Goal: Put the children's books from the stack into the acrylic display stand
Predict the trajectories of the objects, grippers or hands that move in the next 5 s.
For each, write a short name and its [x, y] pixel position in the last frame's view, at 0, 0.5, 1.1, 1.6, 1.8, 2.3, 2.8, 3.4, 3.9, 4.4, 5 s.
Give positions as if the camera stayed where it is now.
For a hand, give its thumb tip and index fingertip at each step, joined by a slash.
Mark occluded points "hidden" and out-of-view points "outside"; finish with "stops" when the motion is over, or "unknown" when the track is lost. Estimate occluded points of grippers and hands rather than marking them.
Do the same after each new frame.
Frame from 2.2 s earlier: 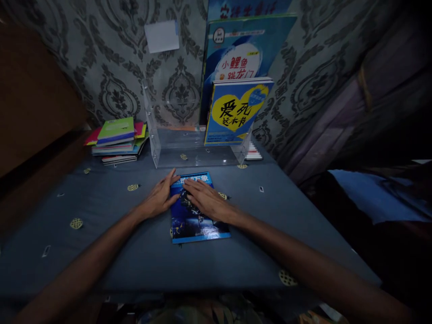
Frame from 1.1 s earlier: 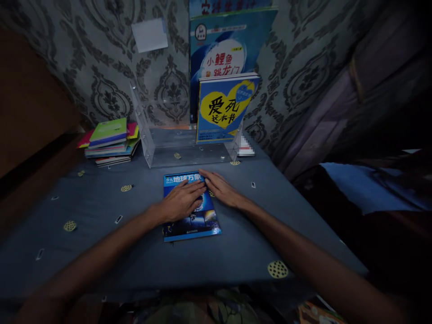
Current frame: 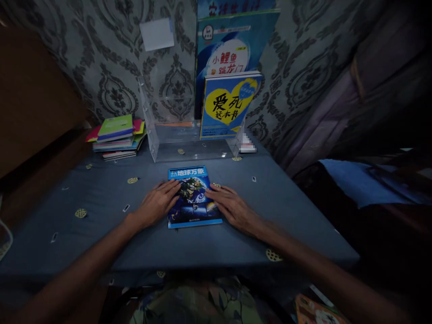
left hand: [178, 197]/[183, 186] [183, 199]/[189, 189] [175, 241]/[191, 228] [169, 240]/[184, 226] [171, 240]/[184, 226] [170, 202]/[174, 189] [200, 175]/[204, 171] [172, 186]/[175, 173] stops
right hand: [215, 203]/[201, 195] [226, 223]/[210, 215] [225, 225]/[211, 217] [186, 260]/[176, 233] [212, 251]/[199, 229] [221, 247]/[210, 230] [224, 248]/[210, 231] [219, 230]/[207, 219] [199, 182]/[191, 173] [200, 248]/[189, 228] [189, 197]/[183, 184]

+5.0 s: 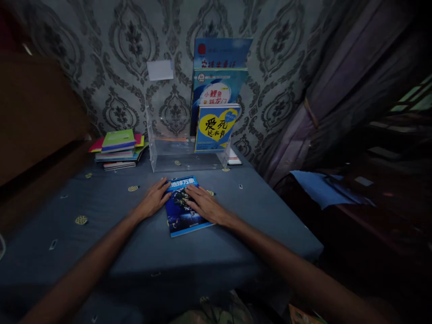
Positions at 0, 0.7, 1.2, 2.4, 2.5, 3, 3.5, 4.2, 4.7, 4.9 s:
blue children's book with Earth cover: [188, 205] [187, 203] [195, 177] [190, 179] [191, 175] [195, 169] [217, 127] [219, 135] [218, 142] [217, 142]
left hand: [170, 193]/[171, 183] [172, 182]/[174, 183] [175, 149]/[180, 161] [180, 188]/[175, 179] [177, 187]/[173, 185] [185, 174]/[180, 161] unknown
right hand: [186, 203]/[181, 191] [194, 199]/[193, 186] [210, 171]/[204, 161] [211, 190]/[203, 179] [211, 183]/[205, 180] [211, 177]/[204, 167] [229, 138]/[226, 126] [229, 144]/[226, 139] [231, 142]/[231, 138] [232, 141]/[233, 135]

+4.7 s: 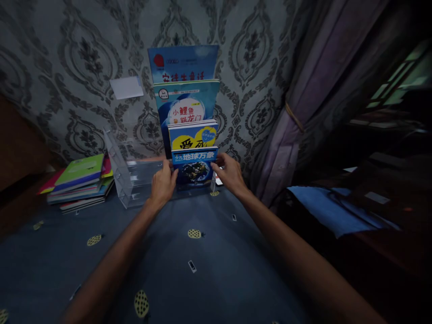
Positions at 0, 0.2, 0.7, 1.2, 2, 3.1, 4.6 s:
blue children's book with Earth cover: [194, 168] [193, 168] [194, 168] [195, 167] [196, 171] [194, 178] [194, 178]
green book with a girl on the cover: [80, 170] [80, 170] [80, 170] [80, 170] [80, 170] [80, 170] [78, 211]
left hand: [176, 170]/[173, 167] [175, 169]/[174, 170] [174, 169]/[172, 165] [175, 171]/[173, 167] [178, 169]/[170, 165] [150, 183]/[148, 177] [73, 240]/[87, 227]
right hand: [212, 164]/[212, 158] [213, 162]/[214, 155] [213, 162]/[209, 151] [213, 162]/[208, 153] [218, 162]/[213, 153] [202, 176]/[187, 182] [165, 243]/[159, 258]

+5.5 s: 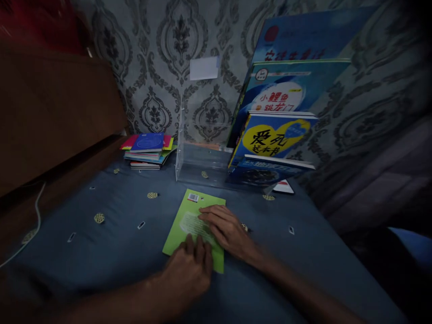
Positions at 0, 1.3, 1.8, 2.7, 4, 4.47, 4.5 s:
green book with a girl on the cover: [197, 227] [202, 231] [205, 231] [204, 229] [200, 238] stops
left hand: [201, 269]/[211, 248] [193, 203]/[196, 196] [176, 251]/[188, 246] [229, 230]/[231, 230] [190, 267]/[198, 247] [182, 256]/[188, 242] [182, 257]/[188, 241]
right hand: [208, 221]/[196, 219] [216, 219]/[212, 202] [216, 219]/[212, 202] [242, 195]/[229, 188] [219, 268]/[208, 241] [174, 235]/[172, 214] [177, 231]/[175, 211]

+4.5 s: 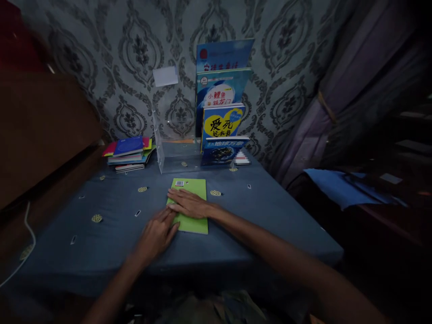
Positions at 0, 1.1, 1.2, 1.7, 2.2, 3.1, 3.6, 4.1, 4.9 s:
green book with a girl on the cover: [188, 204] [194, 232] [196, 239] [196, 191] [198, 191] [198, 197] stops
left hand: [177, 222]/[180, 212] [180, 267]/[186, 239] [173, 269]/[187, 249] [174, 186]/[176, 186] [182, 182]/[178, 184] [177, 188]/[176, 173] [180, 188]/[180, 180] [181, 200]/[187, 192] [191, 199]/[196, 195]
right hand: [169, 206]/[165, 195] [218, 270]/[200, 248] [222, 267]/[203, 255] [213, 203]/[209, 206] [210, 192]/[219, 201] [181, 191]/[173, 183] [207, 180]/[200, 174] stops

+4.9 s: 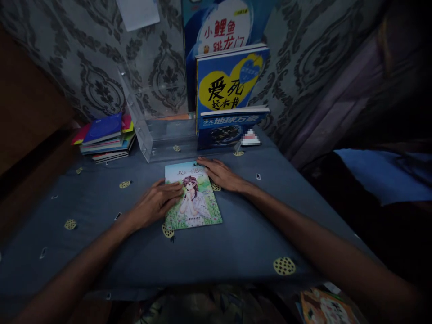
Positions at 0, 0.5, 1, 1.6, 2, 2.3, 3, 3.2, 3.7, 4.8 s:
green book with a girl on the cover: [191, 193] [190, 195] [191, 193] [180, 191] [180, 191] [181, 190] [179, 192] [180, 188] [179, 187] [177, 190]
left hand: [180, 200]/[188, 193] [198, 174]/[203, 169] [215, 228]/[226, 221] [200, 203]/[195, 194] [204, 195]/[198, 197] [203, 194]/[198, 196] [170, 190]/[170, 180] [173, 191]/[169, 184] [187, 218]/[188, 211] [190, 179]/[196, 171]
right hand: [202, 169]/[194, 161] [204, 166]/[195, 158] [202, 166]/[195, 158] [216, 167]/[208, 168] [223, 165]/[213, 165] [225, 163]/[213, 163] [204, 176]/[194, 174] [199, 173]/[191, 167] [199, 180]/[189, 172] [191, 222]/[187, 194]

